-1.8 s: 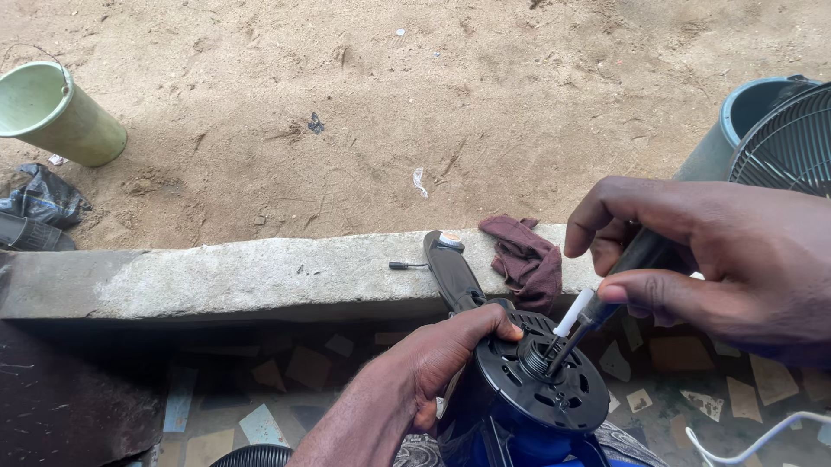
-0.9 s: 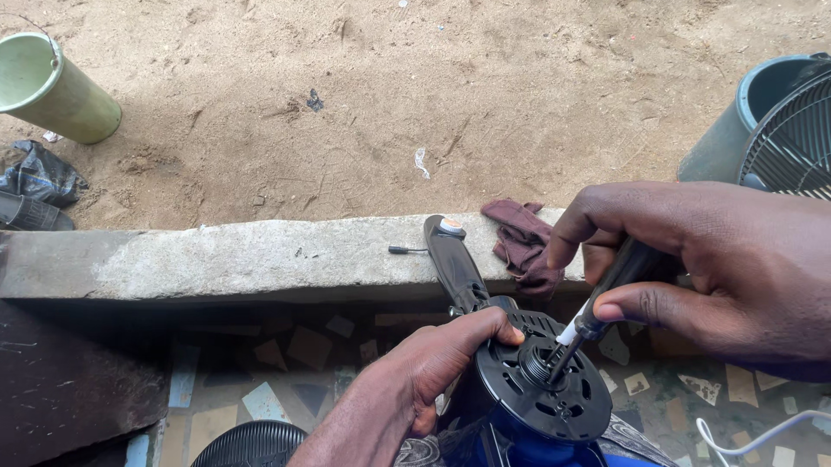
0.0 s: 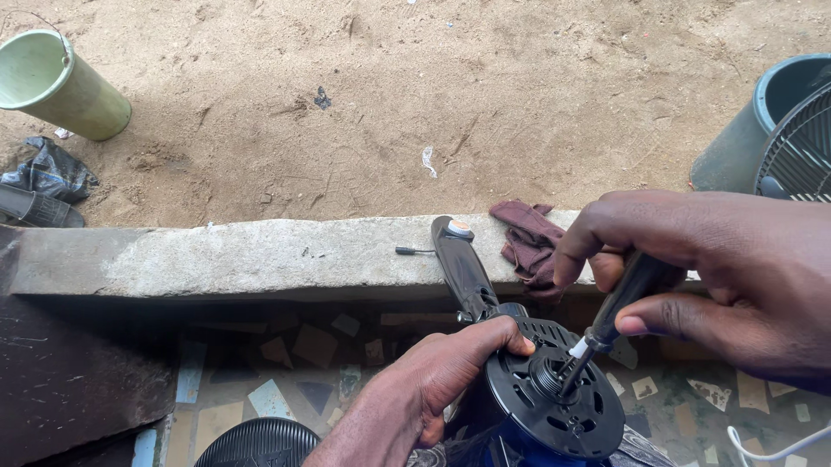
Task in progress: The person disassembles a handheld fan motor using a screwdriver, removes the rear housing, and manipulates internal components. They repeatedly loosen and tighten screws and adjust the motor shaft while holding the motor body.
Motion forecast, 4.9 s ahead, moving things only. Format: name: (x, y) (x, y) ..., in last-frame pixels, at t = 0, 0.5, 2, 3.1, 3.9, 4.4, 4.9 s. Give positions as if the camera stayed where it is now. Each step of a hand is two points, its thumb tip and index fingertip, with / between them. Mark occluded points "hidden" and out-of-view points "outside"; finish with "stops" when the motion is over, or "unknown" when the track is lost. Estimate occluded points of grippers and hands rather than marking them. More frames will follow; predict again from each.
black fan motor assembly with neck and handle: (535, 383) (533, 384) (528, 383) (534, 345) (527, 302) (502, 313) (410, 315)
dark-handled screwdriver: (610, 322) (606, 328) (615, 322) (601, 249) (601, 262) (604, 296) hidden
left hand: (518, 342)/(498, 386) (519, 346)/(493, 387) (519, 333)/(506, 374) (522, 322)/(519, 339) (507, 286)/(513, 303) (480, 301)/(488, 305) (378, 308)/(402, 302)
right hand: (620, 341)/(571, 280) (616, 344)/(584, 320) (630, 319)/(619, 271) (602, 251)/(596, 247) (594, 272)/(600, 275) (557, 207)/(562, 221) (439, 252)/(435, 244)

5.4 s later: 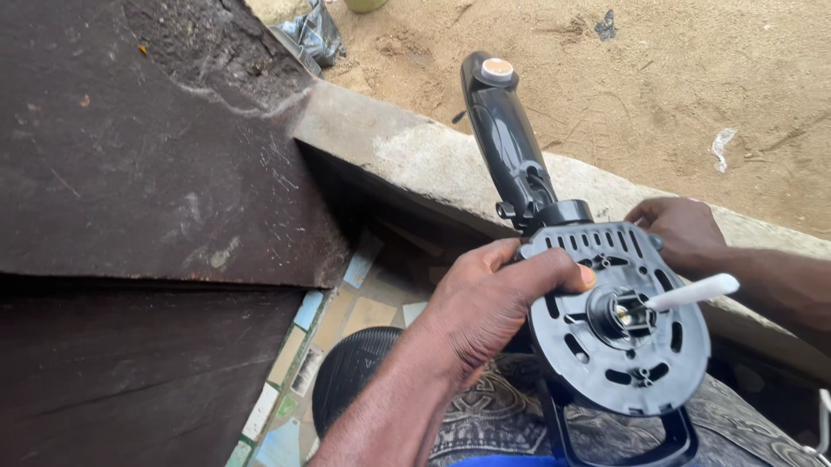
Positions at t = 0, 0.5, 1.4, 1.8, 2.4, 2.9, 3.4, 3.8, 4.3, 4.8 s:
black fan motor assembly with neck and handle: (604, 296) (658, 308) (654, 323) (674, 337) (666, 334) (677, 335) (726, 343) outside outside outside
left hand: (580, 276)/(578, 275) (632, 285)/(622, 283) (619, 299)/(615, 297) (644, 313)/(635, 306) (639, 312)/(633, 304) (642, 316)/(632, 300) (690, 318)/(668, 308) outside/(798, 336) outside outside
right hand: (618, 242)/(627, 230) (629, 248)/(643, 238) (604, 249)/(627, 248) (619, 230)/(638, 222) (624, 217)/(645, 208) (629, 216)/(648, 217) (635, 233)/(647, 222) outside outside outside

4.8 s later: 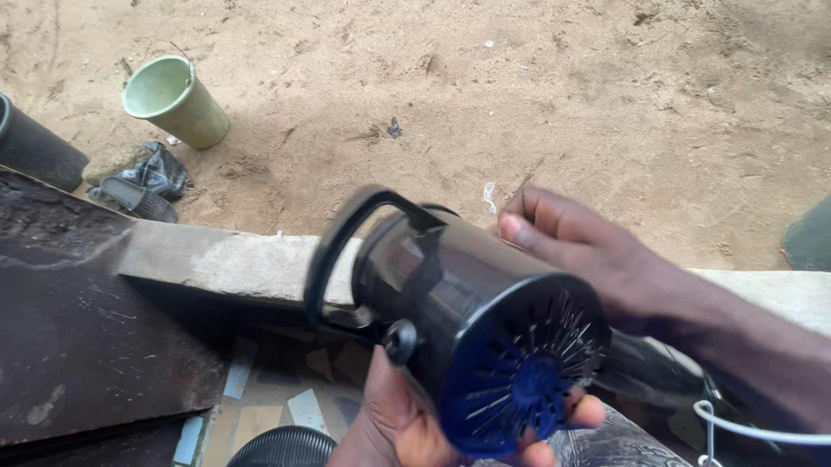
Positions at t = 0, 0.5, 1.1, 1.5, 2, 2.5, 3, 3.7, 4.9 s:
black fan motor assembly with neck and handle: (487, 324) (473, 396) (460, 431) (473, 451) outside outside (500, 466) (523, 466) outside
dark-handled screwdriver: (647, 322) (647, 322) (647, 322) (647, 322) (647, 322) (647, 322) (647, 322) (647, 322) (625, 318)
small metal screw: hidden hidden hidden hidden (471, 404) (477, 401) (522, 394) (545, 395) hidden
left hand: (422, 306)/(513, 323) (352, 365)/(388, 372) (477, 399)/(448, 405) (464, 391)/(448, 403) (462, 405)/(449, 410) (469, 404)/(457, 411) (508, 396)/(492, 405) (532, 404)/(513, 408) (547, 406)/(527, 404)
right hand: (505, 218)/(495, 248) (479, 319)/(486, 340) (473, 362)/(480, 381) (494, 365)/(502, 379) (472, 411)/(481, 415) (485, 404)/(494, 399) (528, 403)/(548, 403) (543, 403)/(558, 418) (613, 332)/(619, 339)

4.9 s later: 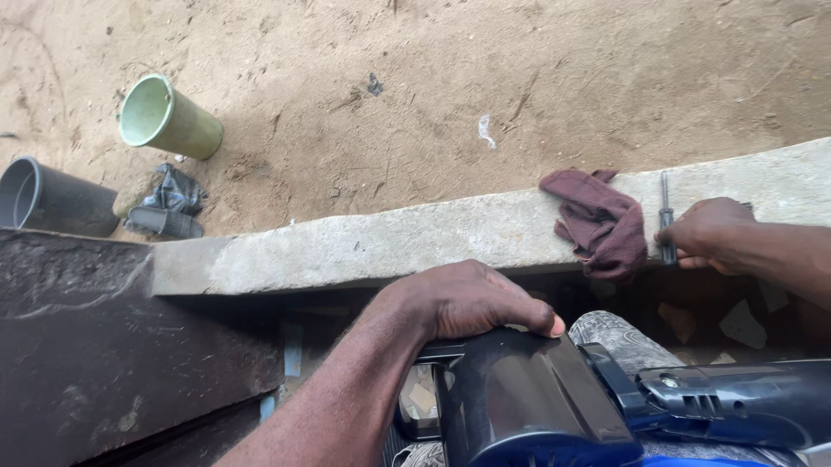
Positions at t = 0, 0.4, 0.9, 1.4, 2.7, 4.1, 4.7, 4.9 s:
black fan motor assembly with neck and handle: (545, 402) (563, 367) (527, 352) (496, 342) (497, 342) (486, 337) (464, 356) (451, 358)
dark-handled screwdriver: (667, 221) (681, 187) (603, 340) (556, 340) (522, 335) (484, 306) (445, 322) (430, 326)
small metal screw: hidden hidden (521, 298) (500, 290) (486, 294) (464, 297) (425, 321) (412, 323)
left hand: (552, 334)/(542, 335) (555, 310)/(540, 318) (511, 296)/(498, 304) (488, 288)/(476, 299) (489, 285)/(495, 298) (469, 292)/(471, 309) (435, 314)/(441, 332) (417, 316)/(436, 333)
right hand: (658, 239)/(668, 244) (718, 204)/(691, 203) (628, 352)/(637, 353) (572, 351)/(595, 352) (546, 331)/(570, 315) (514, 290)/(529, 277) (485, 304)/(499, 295) (469, 309)/(487, 308)

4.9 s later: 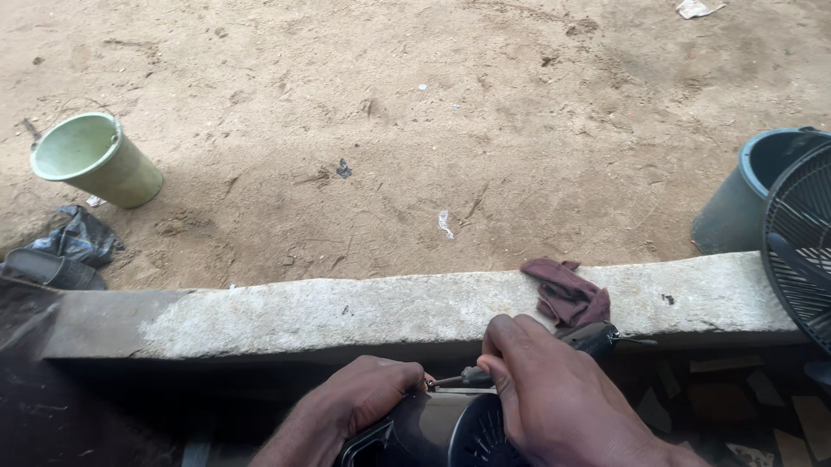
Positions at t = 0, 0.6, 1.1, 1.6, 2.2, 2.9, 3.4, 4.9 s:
black fan motor assembly with neck and handle: (444, 431) (421, 448) (431, 454) (433, 457) outside outside outside outside
dark-handled screwdriver: (475, 376) (430, 378) (436, 380) (444, 381) (452, 396) (463, 396) (467, 392) (466, 387)
small metal screw: (430, 384) (383, 406) (387, 409) (392, 407) (406, 422) (418, 434) (421, 427) (422, 422)
left hand: (412, 385)/(425, 405) (377, 401)/(387, 424) (377, 409)/(387, 434) (385, 409)/(393, 438) (393, 423)/(397, 451) (406, 432)/(417, 461) (404, 430)/(417, 466) (407, 423)/(419, 453)
right hand: (491, 367)/(501, 368) (435, 369)/(436, 363) (445, 354)/(456, 361) (445, 369)/(447, 367) (457, 374)/(471, 373) (463, 362)/(475, 371) (462, 372)/(469, 375) (476, 357)/(494, 369)

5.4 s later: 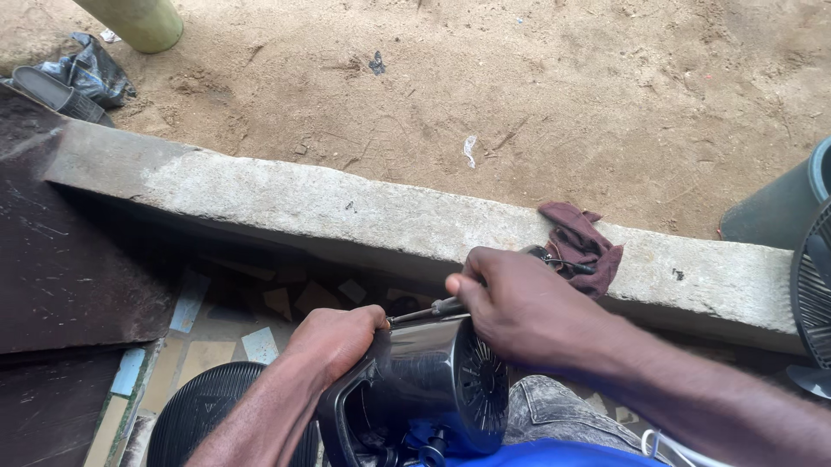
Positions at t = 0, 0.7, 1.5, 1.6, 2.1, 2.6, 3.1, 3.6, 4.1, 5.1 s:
black fan motor assembly with neck and handle: (428, 379) (427, 381) (430, 388) (435, 388) (434, 379) (422, 375) (417, 371) (420, 364) (426, 364) (426, 367)
dark-handled screwdriver: (444, 307) (448, 304) (447, 310) (459, 306) (454, 308) (451, 290) (436, 290) (443, 283) stops
small metal screw: (391, 319) (388, 317) (390, 319) (397, 312) (389, 307) (384, 302) (385, 300) stops
left hand: (374, 320)/(381, 350) (371, 319)/(384, 352) (379, 318)/(390, 344) (376, 317)/(391, 347) (374, 315)/(389, 345) (366, 310)/(381, 335) (368, 313)/(381, 341) (366, 304)/(378, 332) stops
right hand: (455, 284)/(470, 299) (464, 288)/(473, 294) (448, 308)/(457, 311) (444, 299)/(466, 314) (449, 287)/(444, 296) (467, 292)/(471, 279) (449, 281)/(465, 290) (459, 281)/(464, 274) (443, 250)/(474, 266) (439, 265)/(473, 279)

